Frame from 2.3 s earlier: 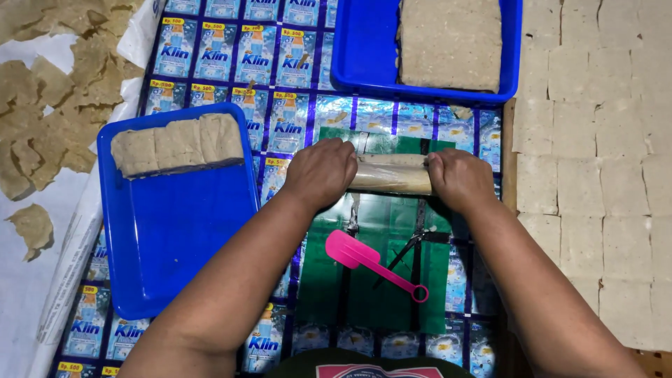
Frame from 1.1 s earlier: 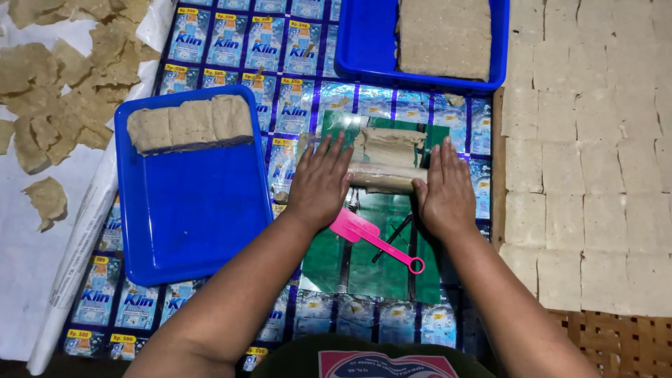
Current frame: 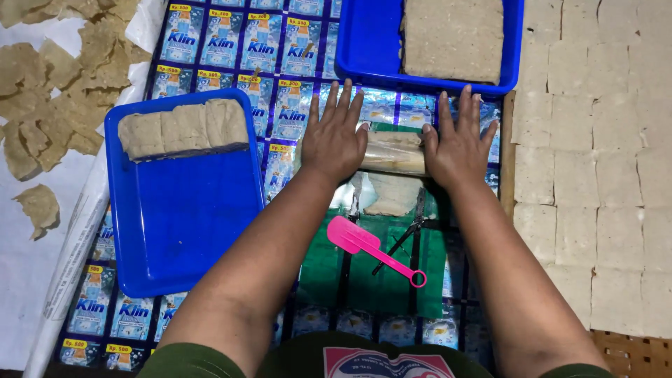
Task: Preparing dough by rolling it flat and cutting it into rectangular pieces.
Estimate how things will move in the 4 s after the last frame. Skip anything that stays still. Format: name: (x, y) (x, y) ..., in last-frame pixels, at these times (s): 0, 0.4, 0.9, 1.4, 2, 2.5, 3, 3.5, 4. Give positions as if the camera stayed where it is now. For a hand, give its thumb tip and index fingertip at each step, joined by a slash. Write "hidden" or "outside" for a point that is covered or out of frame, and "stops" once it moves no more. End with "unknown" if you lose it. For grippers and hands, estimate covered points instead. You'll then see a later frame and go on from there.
plastic-wrapped rolling pin: (395, 158) (391, 181) (434, 138) (395, 188) (375, 191) (371, 156) (366, 187) (379, 188) (389, 150)
left hand: (366, 125)/(360, 94) (363, 168)/(353, 131) (372, 204)/(368, 195) (300, 172)/(294, 143) (352, 183)/(338, 158) (336, 116)/(323, 82) (339, 174)/(332, 151) (353, 175)/(341, 143) (353, 102)/(334, 65)
right hand: (426, 126)/(444, 95) (411, 205)/(415, 165) (446, 202)/(477, 169) (456, 216)/(452, 178) (395, 183)/(403, 152) (394, 114)/(410, 76) (387, 183)/(415, 148) (407, 176)/(437, 142) (425, 97)/(451, 64)

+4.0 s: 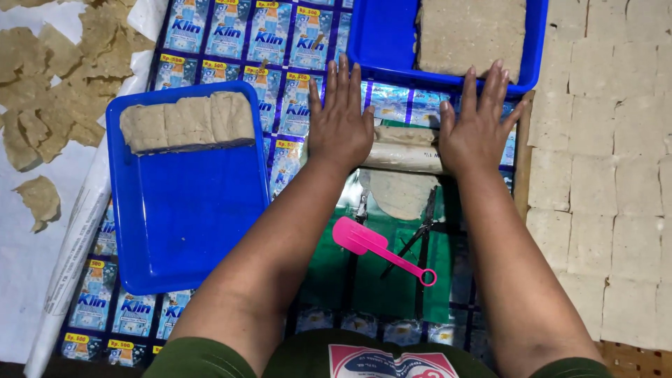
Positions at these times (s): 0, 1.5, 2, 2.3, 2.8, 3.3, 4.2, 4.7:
plastic-wrapped rolling pin: (405, 158) (402, 136) (396, 147) (395, 163) (390, 172) (381, 192) (393, 176) (394, 169)
left hand: (369, 107)/(351, 67) (381, 137)/(369, 116) (370, 143)/(358, 133) (370, 155)/(358, 147) (349, 146)/(349, 118) (348, 178)/(344, 149) (365, 142)/(357, 113) (362, 135)/(351, 99)
right hand: (445, 104)/(475, 69) (428, 129)/(453, 131) (425, 136)/(440, 146) (426, 151)/(437, 158) (426, 154)/(441, 118) (416, 189)/(436, 155) (422, 157)/(451, 124) (424, 144)/(451, 107)

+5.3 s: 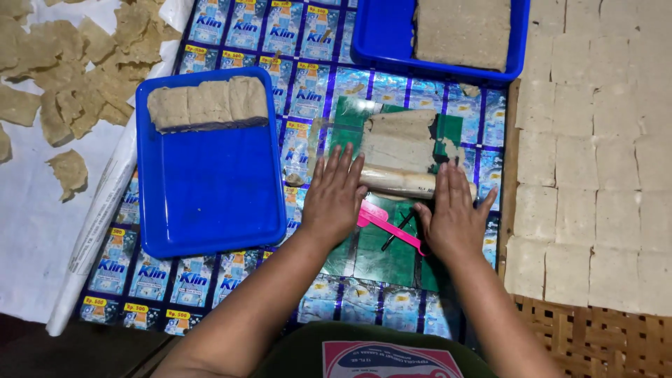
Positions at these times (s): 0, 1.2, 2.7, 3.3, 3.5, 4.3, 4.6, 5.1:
plastic-wrapped rolling pin: (404, 184) (406, 144) (341, 131) stops
pink plastic spatula: (386, 225) (386, 225) (490, 219) (486, 187) (490, 189) (466, 173) (445, 195) (449, 208)
left hand: (366, 189)/(362, 155) (397, 161)/(386, 103) (349, 175)/(340, 161) (355, 176)/(342, 171) (355, 176)/(342, 171) (355, 174)/(341, 169) stops
right hand: (417, 206)/(443, 167) (444, 105)/(459, 78) (504, 243)/(490, 218) (483, 206)/(488, 183) (487, 211)/(491, 186) (470, 198)/(466, 166) (462, 225)/(455, 190) (449, 237)/(448, 203)

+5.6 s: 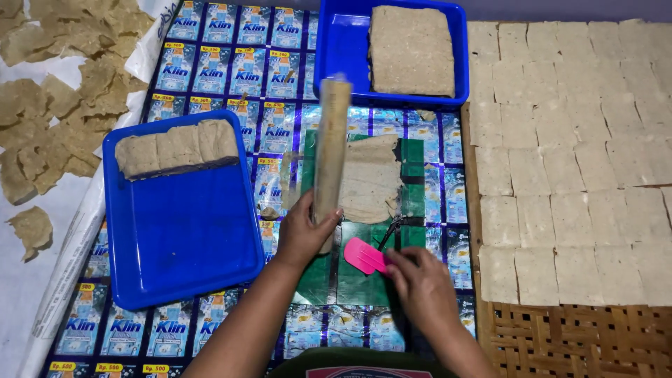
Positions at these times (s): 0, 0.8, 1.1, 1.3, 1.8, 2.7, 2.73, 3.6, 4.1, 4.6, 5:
plastic-wrapped rolling pin: (330, 163) (377, 215) (371, 187) (370, 170) (373, 196) (323, 172) (323, 169) (319, 164) stops
pink plastic spatula: (383, 265) (387, 267) (387, 267) (387, 267) (387, 267) (393, 261) (394, 261) (404, 224) (405, 192) (362, 229) (352, 233)
left hand: (339, 215)/(319, 191) (351, 232)/(354, 199) (352, 167)/(342, 140) (348, 131)/(333, 106) (343, 188)/(336, 158) (318, 223)/(307, 199) (319, 223)/(311, 199) (323, 219)/(323, 201) stops
right hand: (391, 267)/(390, 253) (400, 232)/(416, 199) (398, 168)/(412, 140) (399, 134)/(412, 107) (399, 195)/(416, 163) (397, 284)/(403, 268) (399, 279)/(406, 267) (403, 234)/(410, 233) (404, 199)/(412, 199) (360, 240)/(369, 239) (349, 243)/(357, 243)

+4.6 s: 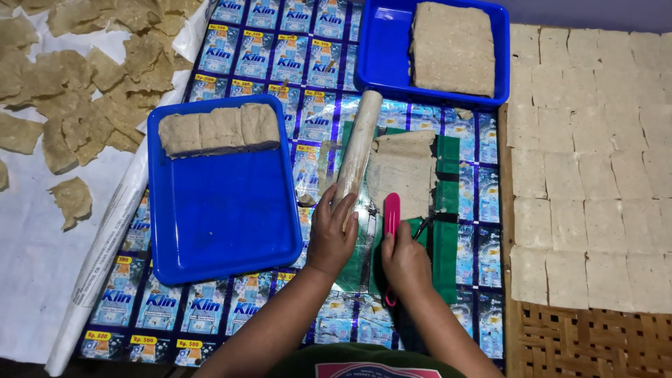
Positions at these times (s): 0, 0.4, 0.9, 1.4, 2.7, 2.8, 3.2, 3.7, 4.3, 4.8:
pink plastic spatula: (392, 228) (380, 231) (380, 203) (449, 188) (429, 172) (424, 170) (419, 172) (463, 210) (434, 208) (420, 204)
right hand: (389, 238)/(396, 238) (376, 241)/(383, 242) (378, 212)/(385, 213) (450, 201)/(453, 193) (428, 175)/(432, 174) (422, 175)/(425, 172) (420, 180)/(420, 174) (467, 214)/(465, 212) (435, 214)/(435, 209) (417, 209)/(419, 206)

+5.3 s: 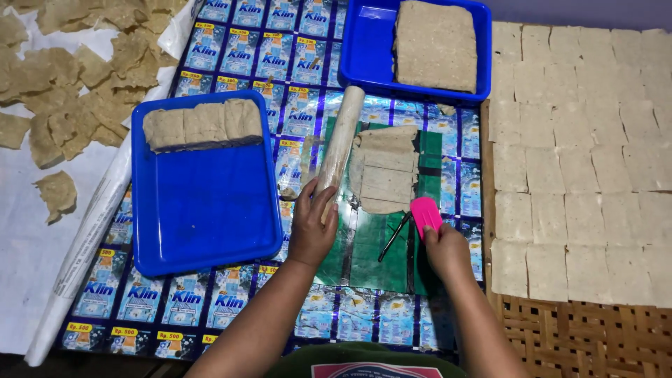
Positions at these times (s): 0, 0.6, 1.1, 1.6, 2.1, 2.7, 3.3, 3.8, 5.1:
plastic-wrapped rolling pin: (337, 150) (338, 154) (342, 152) (352, 154) stops
pink plastic spatula: (433, 229) (411, 232) (446, 233) (441, 200) (450, 206) (473, 211) stops
thin rectangular dough piece: (386, 185) (386, 185) (386, 185) (408, 180) (368, 158) (439, 215) (587, 321) outside hidden
left hand: (336, 205)/(336, 188) (337, 206)/(338, 190) (340, 207)/(341, 188) (403, 200)/(400, 181) (362, 149)/(358, 146) (427, 194)/(430, 197) (545, 317)/(542, 310) (558, 364)/(568, 330) (509, 293)/(515, 301)
right hand: (425, 230)/(434, 243) (417, 245)/(412, 226) (446, 239)/(431, 223) (436, 200)/(429, 197) (432, 209)/(433, 192) (461, 223)/(456, 210) (615, 332)/(599, 310) outside (593, 236)/(586, 235)

